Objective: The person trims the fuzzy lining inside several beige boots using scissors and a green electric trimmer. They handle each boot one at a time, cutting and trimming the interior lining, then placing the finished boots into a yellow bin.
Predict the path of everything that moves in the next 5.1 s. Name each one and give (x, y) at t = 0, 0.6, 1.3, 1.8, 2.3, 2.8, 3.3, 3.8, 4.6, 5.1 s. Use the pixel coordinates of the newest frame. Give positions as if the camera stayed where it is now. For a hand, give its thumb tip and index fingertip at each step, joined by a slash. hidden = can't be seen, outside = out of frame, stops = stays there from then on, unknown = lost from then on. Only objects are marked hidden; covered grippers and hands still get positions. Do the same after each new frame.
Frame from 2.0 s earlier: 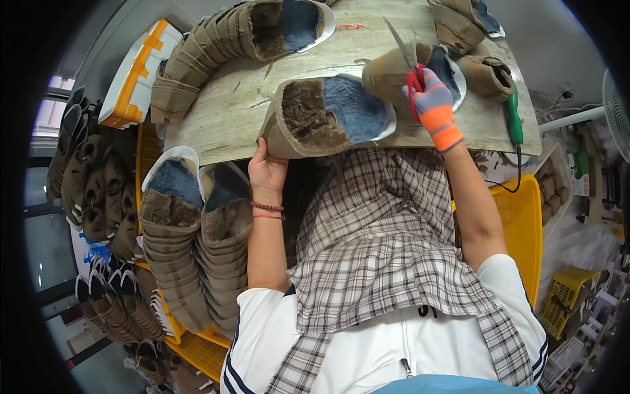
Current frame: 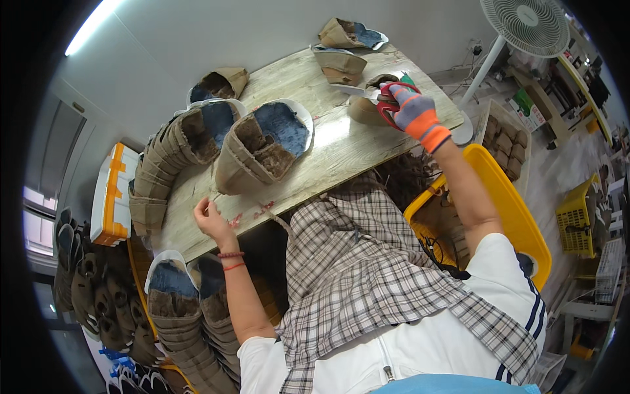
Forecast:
red-handled scissors: (376, 97) (261, 138) (320, 230) (296, 251) (289, 254) (296, 231) (300, 112) (291, 124) (360, 79) (383, 81)
beige fur-lined boot: (236, 167) (236, 167) (236, 167) (236, 167) (236, 167) (236, 167) (240, 161) (251, 170) (236, 155) (234, 162)
beige fur-lined boot: (266, 143) (266, 143) (266, 143) (266, 143) (266, 143) (266, 143) (264, 143) (269, 156) (252, 146) (250, 154)
beige fur-lined boot: (372, 101) (299, 215) (292, 249) (287, 250) (285, 249) (288, 229) (315, 114) (291, 137) (282, 131) (283, 143)
beige fur-lined boot: (340, 65) (340, 65) (340, 65) (340, 65) (340, 65) (340, 65) (340, 65) (340, 65) (343, 85) (362, 132)
left hand: (215, 199)/(210, 195) (260, 243)/(268, 229) (267, 287)/(269, 277) (266, 288)/(269, 278) (266, 285)/(269, 276) (271, 275)/(271, 260) (220, 174)/(228, 168) (240, 166)/(251, 157) (226, 167)/(224, 162) (302, 202)/(307, 197)
right hand: (384, 106)/(384, 89) (255, 160)/(249, 135) (331, 234)/(329, 220) (310, 245)/(309, 236) (310, 247)/(310, 243) (298, 255)/(299, 231) (304, 126)/(305, 112) (282, 151)/(280, 136) (364, 83)/(359, 76) (376, 99)/(378, 86)

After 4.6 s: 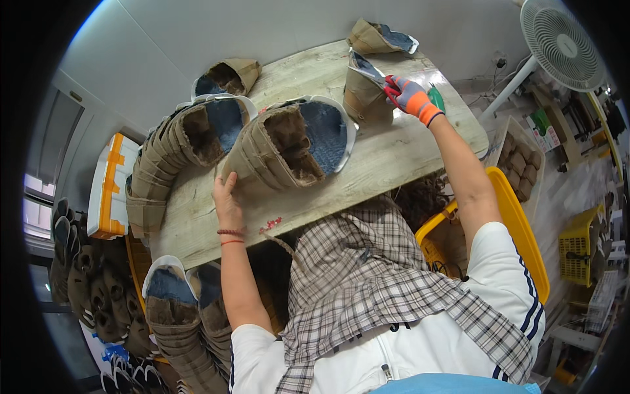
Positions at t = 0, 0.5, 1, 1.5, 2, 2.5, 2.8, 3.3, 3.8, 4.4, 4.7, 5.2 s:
red-handled scissors: (386, 86) (413, 95) (398, 167) (339, 250) (339, 254) (356, 260) (343, 269) (331, 269) (341, 249) (309, 126) (337, 119) (386, 117)
beige fur-lined boot: (244, 163) (242, 172) (242, 172) (242, 172) (242, 172) (242, 172) (242, 172) (242, 172) (242, 172) (251, 163) (262, 163) (255, 161)
beige fur-lined boot: (263, 153) (260, 164) (260, 164) (260, 164) (260, 164) (260, 164) (260, 164) (260, 164) (260, 164) (273, 150) (286, 149) (279, 155)
beige fur-lined boot: (297, 141) (299, 160) (299, 160) (299, 160) (299, 160) (299, 160) (299, 160) (299, 160) (299, 160) (288, 144) (303, 141) (302, 149)
beige fur-lined boot: (366, 91) (384, 149) (363, 210) (313, 272) (315, 274) (315, 274) (316, 273) (316, 271) (325, 261) (328, 128) (333, 130) (335, 141)
left hand: (232, 173)/(230, 164) (313, 219)/(318, 212) (309, 217)/(326, 203) (271, 290)/(280, 279) (273, 291)/(284, 280) (274, 292)/(280, 279) (274, 292)/(283, 280) (273, 291)/(279, 278) (282, 284)/(284, 264) (229, 167)/(239, 159) (251, 158)/(258, 153) (245, 68)/(244, 76)
right hand: (390, 91)/(385, 82) (403, 114)/(407, 99) (388, 189)/(397, 170) (349, 255)/(347, 240) (350, 258)/(349, 243) (370, 264)/(366, 250) (355, 271)/(354, 256) (341, 265)/(342, 257) (334, 285)/(338, 247) (301, 144)/(304, 128) (322, 127)/(312, 126) (387, 121)/(366, 118)

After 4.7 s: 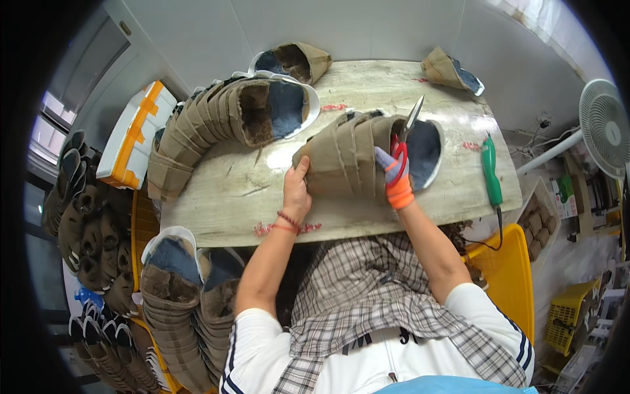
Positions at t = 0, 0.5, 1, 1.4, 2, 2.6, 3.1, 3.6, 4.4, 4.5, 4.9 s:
red-handled scissors: (403, 143) (451, 157) (454, 154) (436, 241) (372, 292) (367, 288) (367, 299) (381, 290) (439, 162) (441, 147) (416, 136)
beige fur-lined boot: (315, 163) (317, 161) (313, 166) (324, 194) hidden hidden hidden hidden (319, 160) (313, 158) (322, 167)
beige fur-lined boot: (341, 156) (340, 162) (333, 160) (346, 185) hidden hidden hidden hidden (343, 154) (337, 152) (349, 160)
beige fur-lined boot: (363, 154) (364, 162) (355, 159) (368, 181) hidden hidden hidden hidden (363, 153) (358, 152) (367, 157)
beige fur-lined boot: (396, 153) (397, 166) (392, 159) (407, 179) hidden hidden hidden hidden (385, 153) (379, 152) (384, 153)
beige fur-lined boot: (291, 61) (289, 60) (341, 47) (364, 285) (338, 279) (333, 286) (329, 287) (333, 287) (423, 153) (414, 154) (411, 153)
left hand: (306, 155)/(313, 151) (317, 58)/(312, 65) (326, 71)/(303, 60) (310, 319)/(309, 298) (294, 294)/(305, 294) (309, 306)/(312, 300) (308, 311)/(309, 300) (308, 309)/(311, 301) (300, 167)/(306, 160) (297, 162)/(304, 155) (303, 157)/(315, 150)
right hand: (386, 146)/(375, 141) (452, 163)/(430, 152) (452, 151)/(437, 144) (430, 263)/(432, 243) (382, 298)/(386, 285) (377, 292)/(383, 279) (380, 299)/(384, 285) (390, 295)/(390, 282) (424, 172)/(435, 159) (416, 168)/(424, 157) (391, 155)/(394, 144)

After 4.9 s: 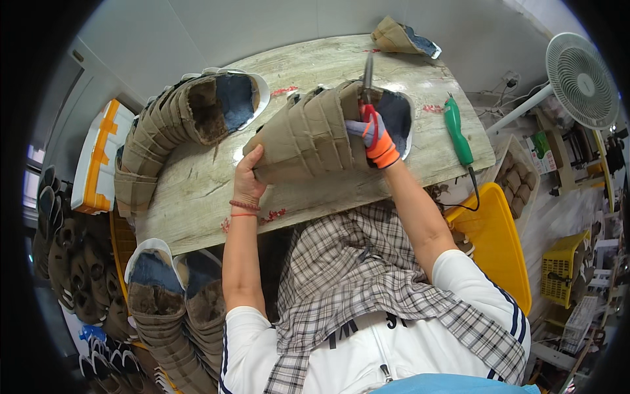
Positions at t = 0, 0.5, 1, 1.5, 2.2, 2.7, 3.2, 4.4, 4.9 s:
red-handled scissors: (367, 103) (280, 137) (405, 44) (449, 110) (350, 249) (359, 247) (351, 247) (344, 271) (351, 260)
beige fur-lined boot: (274, 150) (216, 164) (198, 167) (194, 182) stops
beige fur-lined boot: (301, 138) (221, 155) (207, 170) (211, 164) hidden hidden hidden hidden hidden
beige fur-lined boot: (320, 132) (232, 148) (219, 172) (227, 157) hidden hidden hidden hidden hidden
beige fur-lined boot: (338, 126) (248, 138) (240, 165) (247, 151) hidden hidden hidden hidden hidden
beige fur-lined boot: (403, 38) (403, 38) (397, 40) (414, 73) (321, 259) (322, 259) (322, 261) (316, 264) (318, 268)
beige fur-lined boot: (369, 123) (288, 143) (279, 192) (293, 158) (293, 158) (293, 158) (293, 158) hidden hidden
left hand: (254, 144)/(267, 135) (185, 188)/(195, 173) (175, 214)/(181, 205) (247, 232)/(251, 222) (274, 280)/(286, 270) (275, 284)/(287, 275) (277, 287)/(288, 275) (280, 295)/(284, 280) (281, 295)/(288, 283)
right hand: (344, 126)/(346, 115) (264, 144)/(272, 144) (397, 52)/(410, 47) (420, 114)/(433, 101) (357, 260)/(361, 243) (371, 252)/(369, 236) (366, 247)/(365, 230) (358, 275)/(359, 260) (357, 272)/(364, 257)

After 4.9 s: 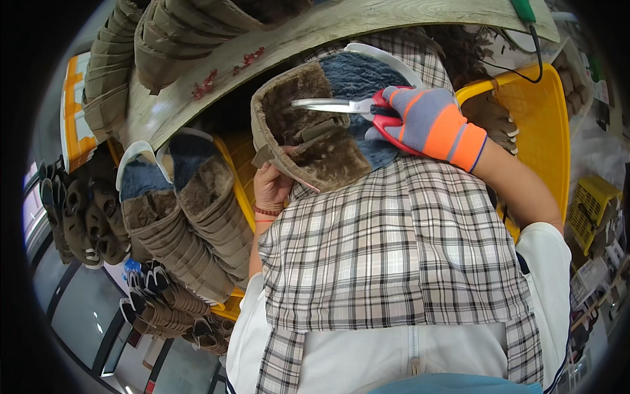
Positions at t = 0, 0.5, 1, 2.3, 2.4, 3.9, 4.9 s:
red-handled scissors: (366, 108) (357, 133) (372, 99) outside outside outside outside
beige fur-lined boot: (148, 65) (148, 65) (148, 65) (167, 44) (166, 43) (129, 146) (129, 146)
beige fur-lined boot: (325, 122) (320, 123) (324, 120) outside outside (176, 29) (176, 29)
left hand: (276, 164)/(285, 146) (275, 169)/(282, 153) (269, 167)/(279, 148) (152, 53)/(163, 37) (151, 52)/(163, 35) (183, 69)/(174, 60) (348, 64)/(356, 55)
right hand: (374, 125)/(386, 105) (373, 160)/(387, 122) (381, 121)/(387, 94) outside outside outside (518, 187)/(509, 173)

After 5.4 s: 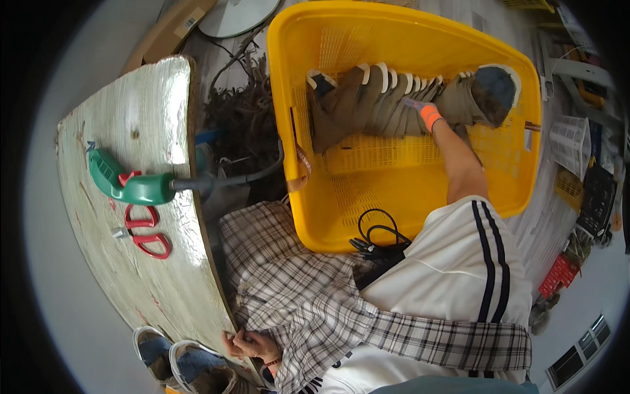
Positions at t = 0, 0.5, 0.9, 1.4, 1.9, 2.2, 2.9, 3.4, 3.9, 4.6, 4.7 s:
green electric trimmer: (128, 183) (128, 183) (128, 183) (128, 183) (128, 183) (125, 165) (155, 271) (241, 384) (251, 378) outside outside
beige fur-lined boot: (409, 108) (410, 121) (410, 118) (339, 181) (161, 329) (160, 317) (198, 383) (202, 365) (204, 365) (211, 392) (210, 393)
nested bunch of beige boots: (433, 101) (436, 114) (448, 111) (467, 176) (133, 328) (146, 337) stops
left hand: (242, 336)/(242, 333) (238, 335)/(241, 335) (241, 334)/(239, 329) (305, 312)/(256, 311) (180, 334)/(168, 325) (175, 325)/(165, 315) outside (207, 384)/(201, 384) (207, 381)/(205, 384) outside outside
right hand: (422, 99)/(409, 100) (412, 117)/(405, 114) (432, 124)/(425, 119) (427, 200)/(412, 172) (120, 324)/(111, 294) (143, 160)/(128, 125) (162, 258)/(168, 226) (255, 356)/(234, 372) (267, 349)/(245, 371) (269, 372)/(249, 386) (267, 375)/(246, 385)

